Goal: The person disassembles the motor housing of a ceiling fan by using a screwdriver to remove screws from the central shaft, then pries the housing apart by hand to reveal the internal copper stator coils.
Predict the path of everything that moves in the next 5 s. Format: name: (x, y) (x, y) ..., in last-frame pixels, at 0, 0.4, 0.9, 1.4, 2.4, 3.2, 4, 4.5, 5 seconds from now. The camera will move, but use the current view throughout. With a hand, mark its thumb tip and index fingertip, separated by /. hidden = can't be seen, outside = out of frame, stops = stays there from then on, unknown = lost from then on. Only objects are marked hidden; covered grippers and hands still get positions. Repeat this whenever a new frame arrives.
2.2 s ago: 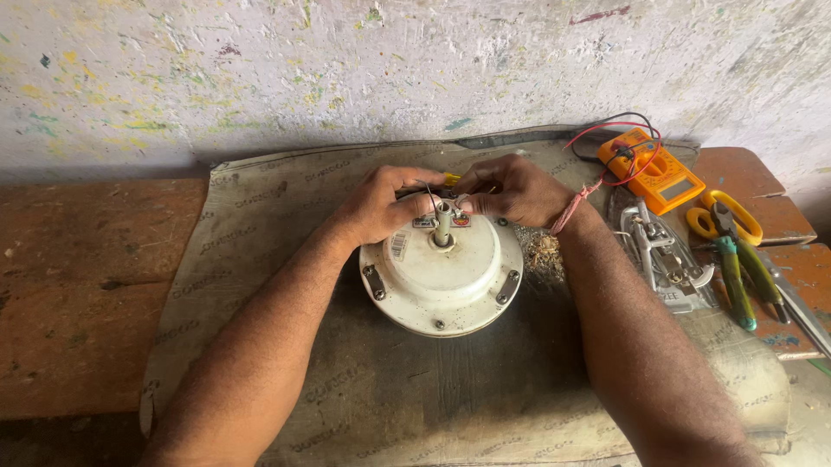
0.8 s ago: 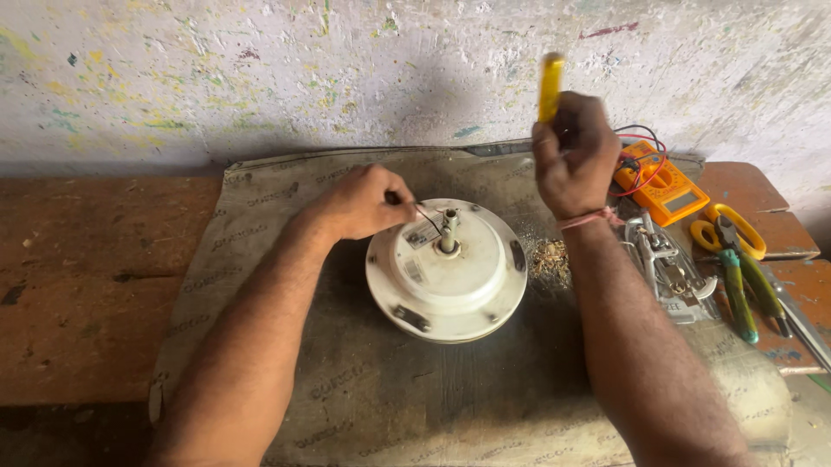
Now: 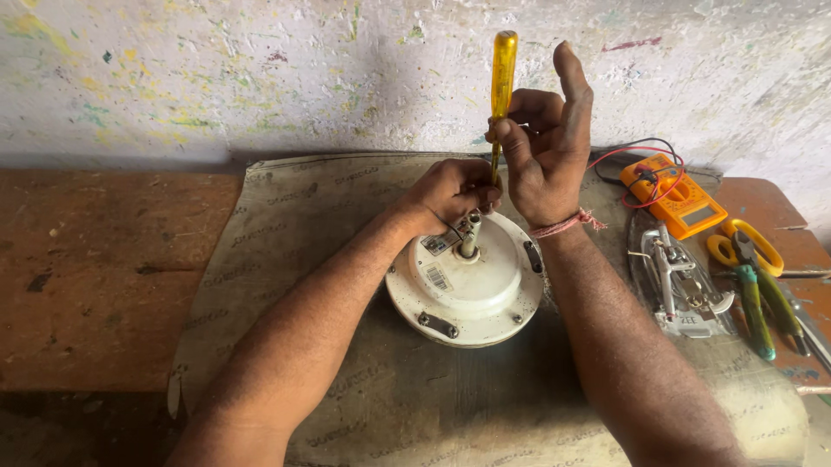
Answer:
yellow screwdriver: (501, 101) (496, 112) (521, 114) (507, 115) (517, 107) stops
right hand: (506, 126)/(566, 64) (487, 138)/(523, 75) (541, 92)/(530, 60) (550, 33)/(499, 93) (529, 98)/(509, 109) (506, 117)/(510, 112) (552, 91)/(506, 93) (539, 97)/(496, 101) (548, 99)/(504, 99)

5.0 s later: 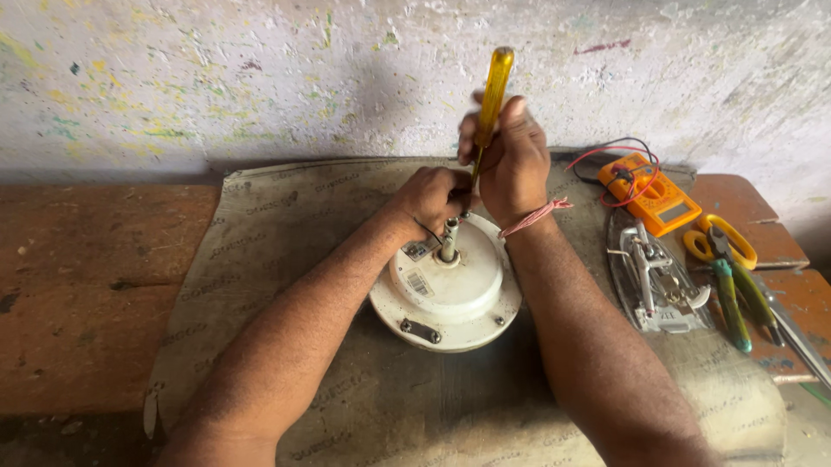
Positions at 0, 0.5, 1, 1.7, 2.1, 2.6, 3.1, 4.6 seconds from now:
right hand: (522, 103)/(478, 103) (516, 104)/(474, 106) (513, 108)/(475, 107) (485, 119)/(482, 123) (488, 122)/(490, 114) (469, 136)/(485, 123) (460, 150)/(483, 130) (478, 154)/(479, 118)

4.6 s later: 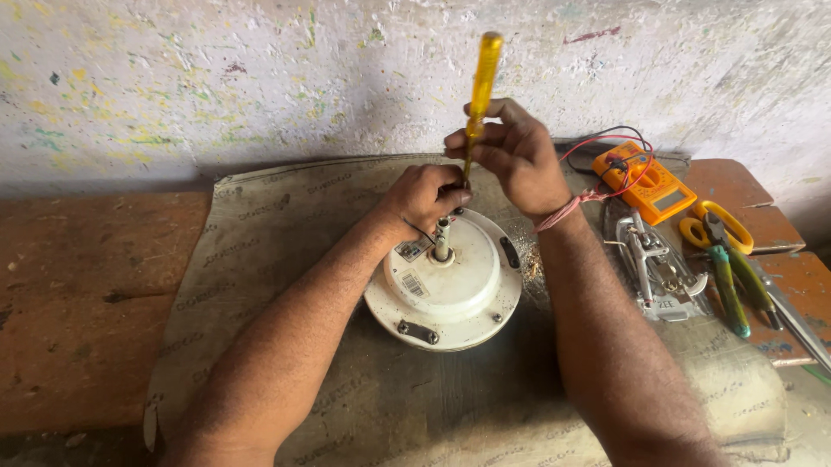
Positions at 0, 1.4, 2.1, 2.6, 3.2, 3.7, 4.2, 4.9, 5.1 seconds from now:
yellow screwdriver: (478, 108) (493, 182) (477, 161) (477, 161) (477, 161) (477, 161) (494, 186) (512, 104) (494, 109)
small metal screw: (458, 210) (458, 210) (459, 209) (459, 208) (497, 210) (527, 211) (527, 211) (527, 211) hidden
left hand: (469, 196)/(465, 194) (452, 205)/(450, 203) (418, 178)/(436, 172) (419, 182)/(436, 176) (462, 205)/(462, 204) (445, 205)/(419, 204) (448, 210)/(440, 211) (411, 225)/(384, 218) (446, 201)/(453, 185)
right hand: (472, 153)/(471, 116) (504, 203)/(515, 191) (468, 213)/(458, 207) (466, 214)/(465, 205) (520, 186)/(527, 183) (514, 188)/(528, 184) (487, 198)/(499, 186) (502, 120)/(513, 107) (482, 124)/(495, 107)

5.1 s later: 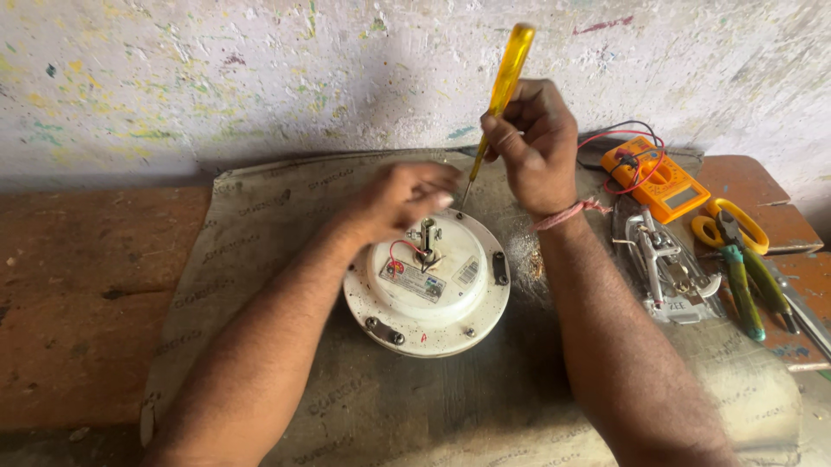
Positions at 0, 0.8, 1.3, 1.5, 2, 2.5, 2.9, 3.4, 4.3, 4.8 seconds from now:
yellow screwdriver: (500, 101) (472, 119) (482, 114) (473, 112) (490, 112) (480, 115) (477, 108) (477, 110) (485, 113) (487, 111)
left hand: (449, 198)/(456, 181) (468, 204)/(470, 199) (469, 204)/(460, 203) stops
right hand: (487, 118)/(501, 99) (457, 148)/(475, 133) (475, 138)/(465, 126) (469, 148)/(465, 116) (470, 153)/(476, 118) (454, 164)/(469, 147) (472, 154)/(467, 127) (469, 156)/(474, 123) (451, 169)/(458, 138) (463, 166)/(462, 139)

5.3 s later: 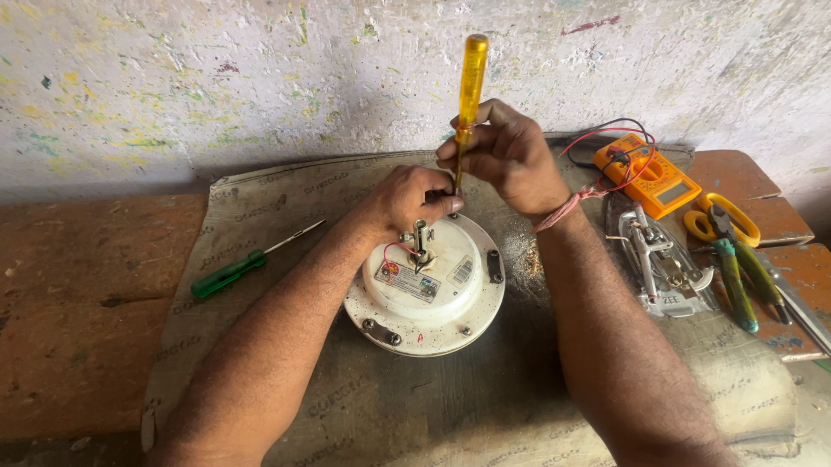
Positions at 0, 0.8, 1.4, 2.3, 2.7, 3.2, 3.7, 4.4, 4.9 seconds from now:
yellow screwdriver: (467, 110) (466, 133) (480, 221) (480, 221) (480, 221) (471, 216) (477, 160) (450, 110) (444, 117)
small metal screw: (453, 215) (453, 215) (452, 216) (454, 215) (476, 216) (503, 217) (530, 218) hidden hidden
left hand: (459, 206)/(452, 203) (437, 200)/(449, 196) (438, 204)/(430, 204) (433, 199)/(431, 197) (461, 224)/(442, 209) (407, 219)/(371, 208) (374, 243)/(342, 245) (458, 196)/(461, 183) (453, 192)/(458, 191)
right hand: (462, 166)/(460, 130) (495, 160)/(488, 151) (466, 217)/(461, 204) (457, 225)/(455, 216) (494, 204)/(491, 202) (481, 221)/(483, 209) (483, 169)/(482, 159) (447, 149)/(459, 127) (439, 151)/(463, 137)

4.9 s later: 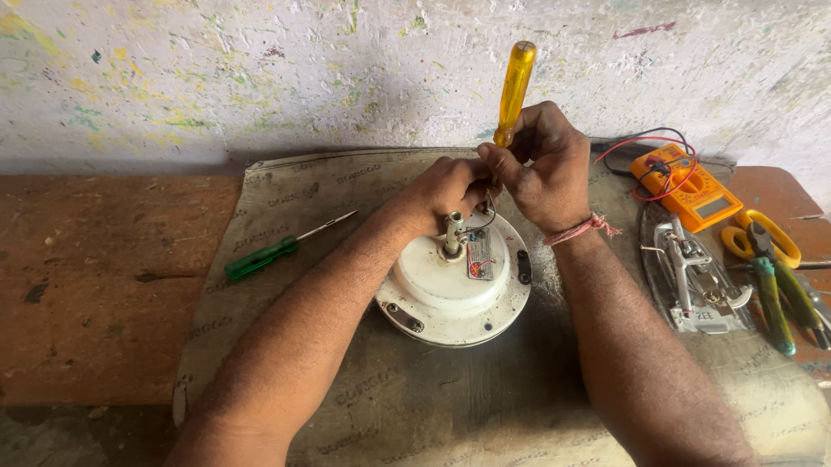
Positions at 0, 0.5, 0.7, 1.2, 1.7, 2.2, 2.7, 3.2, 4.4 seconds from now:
yellow screwdriver: (509, 114) (524, 115) (526, 120) (525, 119) (524, 119) (498, 137) (491, 134) (494, 131) (498, 128)
right hand: (484, 149)/(510, 136) (485, 142)/(511, 140) (495, 144)/(502, 139) (491, 153)/(510, 129) (504, 151)/(503, 126) (526, 65)/(523, 53) (534, 62)/(527, 70) (565, 51)/(513, 53) (526, 51)/(526, 34)

